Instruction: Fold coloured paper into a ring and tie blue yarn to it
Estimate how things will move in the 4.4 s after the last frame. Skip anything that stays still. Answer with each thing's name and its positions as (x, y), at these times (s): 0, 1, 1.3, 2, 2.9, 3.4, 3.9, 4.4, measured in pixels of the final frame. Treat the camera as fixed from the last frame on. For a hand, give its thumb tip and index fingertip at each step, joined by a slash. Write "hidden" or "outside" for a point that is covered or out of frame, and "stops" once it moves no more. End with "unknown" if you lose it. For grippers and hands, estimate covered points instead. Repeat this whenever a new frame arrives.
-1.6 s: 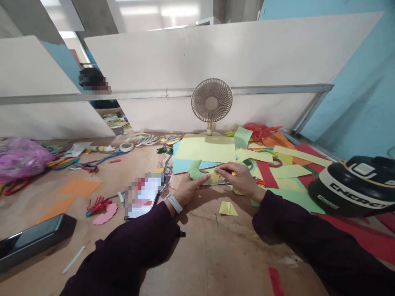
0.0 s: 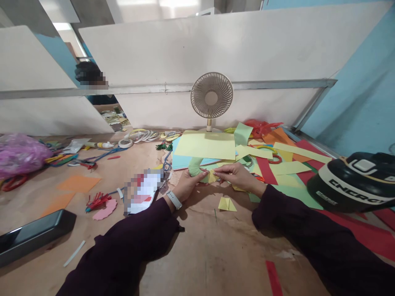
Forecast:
folded yellow paper piece: (227, 205) (225, 207) (225, 198) (210, 170) (212, 174) (218, 164) (215, 171) (213, 172)
left hand: (209, 173)/(209, 172) (205, 168)/(206, 167) (205, 167)/(206, 168) (204, 167)/(209, 167) (207, 172)/(211, 170) (207, 170)/(209, 166) (210, 178)/(208, 172) (209, 175)/(210, 171)
right hand: (214, 175)/(210, 174) (226, 209)/(226, 200) (222, 195)/(222, 190) (216, 184)/(214, 183) (214, 176)/(212, 176) (219, 162)/(221, 163) (220, 169)/(216, 169) (220, 171)/(215, 172)

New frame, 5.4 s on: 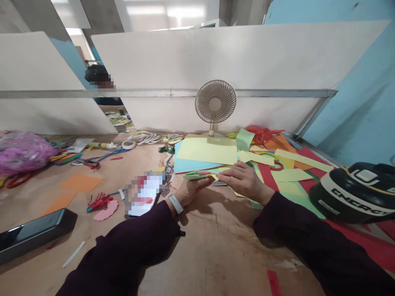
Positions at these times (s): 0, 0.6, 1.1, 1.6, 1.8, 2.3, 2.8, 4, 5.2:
folded yellow paper piece: hidden hidden hidden hidden hidden hidden hidden (238, 187) (226, 183)
left hand: (211, 179)/(211, 175) (215, 184)/(215, 178) (214, 181)/(215, 177) (213, 180)/(214, 178) (214, 181)/(213, 177) (213, 180)/(213, 177) (214, 180)/(214, 177) (216, 182)/(214, 173) (218, 188)/(223, 180)
right hand: (223, 178)/(219, 179) (223, 175)/(220, 175) (219, 178)/(215, 178) (220, 177)/(211, 173) (220, 177)/(212, 174) (219, 175)/(212, 172) (218, 178)/(211, 176) (237, 187)/(244, 185) (229, 179)/(228, 177)

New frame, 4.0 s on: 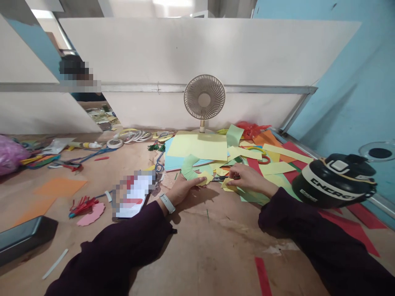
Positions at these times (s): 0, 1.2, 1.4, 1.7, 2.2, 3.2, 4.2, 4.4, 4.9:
green and yellow paper ring: (193, 173) (194, 176) (194, 175) (194, 175) (197, 176) (196, 180) stops
folded yellow paper piece: (228, 182) (216, 178) (213, 179) (213, 181) (213, 180) (217, 173) (214, 180) (214, 179) hidden
left hand: (206, 179)/(204, 170) (208, 184)/(213, 177) (205, 182)/(212, 175) (206, 183)/(213, 177) (208, 185)/(211, 174) (207, 185)/(210, 179) (206, 183)/(210, 179) (207, 184)/(211, 179) (208, 187)/(211, 181)
right hand: (227, 182)/(233, 179) (219, 175)/(218, 173) (220, 176)/(217, 173) (219, 176)/(219, 173) (216, 178)/(218, 180) (221, 176)/(219, 174) (222, 183)/(217, 183) (221, 180)/(218, 179) (221, 184)/(214, 181)

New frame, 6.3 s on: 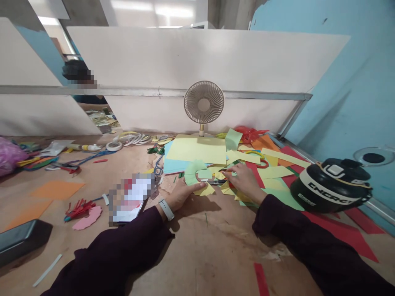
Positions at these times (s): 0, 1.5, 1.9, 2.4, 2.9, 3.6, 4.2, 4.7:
green and yellow paper ring: (197, 178) (194, 174) (197, 182) (198, 187) (198, 189) (194, 186) stops
folded yellow paper piece: (221, 175) (216, 163) (211, 181) (212, 194) (213, 196) (212, 190) stops
left hand: (207, 184)/(206, 180) (206, 180)/(204, 171) (206, 186)/(214, 183) (206, 194)/(211, 182) (206, 198)/(208, 193) (202, 193)/(204, 186) (205, 194)/(203, 188) (205, 195)/(203, 189)
right hand: (223, 172)/(227, 174) (215, 167)/(213, 164) (210, 179)/(206, 177) (215, 196)/(205, 189) (216, 187)/(215, 191) (216, 188)/(212, 183) (215, 193)/(209, 188) (216, 194)/(208, 189)

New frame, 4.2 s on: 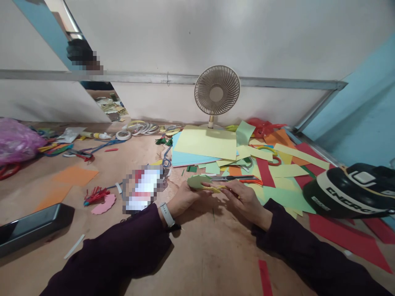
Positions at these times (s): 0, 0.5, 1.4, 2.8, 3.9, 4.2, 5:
left hand: (214, 193)/(212, 186) (214, 194)/(212, 186) (213, 193)/(212, 186) (213, 194)/(211, 187) (214, 191)/(218, 185) (213, 190)/(216, 183) (213, 188)/(215, 202)

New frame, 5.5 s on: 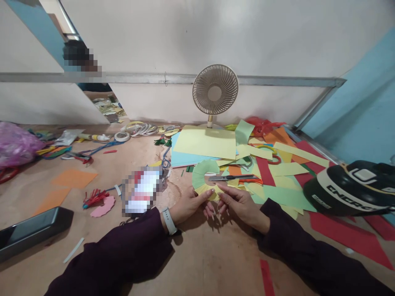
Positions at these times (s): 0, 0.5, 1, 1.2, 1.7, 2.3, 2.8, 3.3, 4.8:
folded yellow paper piece: hidden (236, 188) (224, 185) (220, 190) (218, 191) (224, 187) (229, 180) (224, 184) (223, 189)
left hand: (214, 191)/(215, 204) (213, 188)/(209, 197) (214, 193)/(217, 186) (215, 197)/(218, 191) (212, 192)/(216, 185) (215, 196)/(219, 190) (215, 194)/(219, 194) (213, 193)/(216, 190) (216, 195)/(218, 190)
right hand: (220, 194)/(213, 184) (232, 177)/(232, 175) (230, 182)/(229, 182) (224, 196)/(219, 192) (224, 197)/(218, 192) (224, 189)/(220, 178) (228, 183)/(225, 177) (227, 187)/(223, 182) (228, 193)/(221, 186)

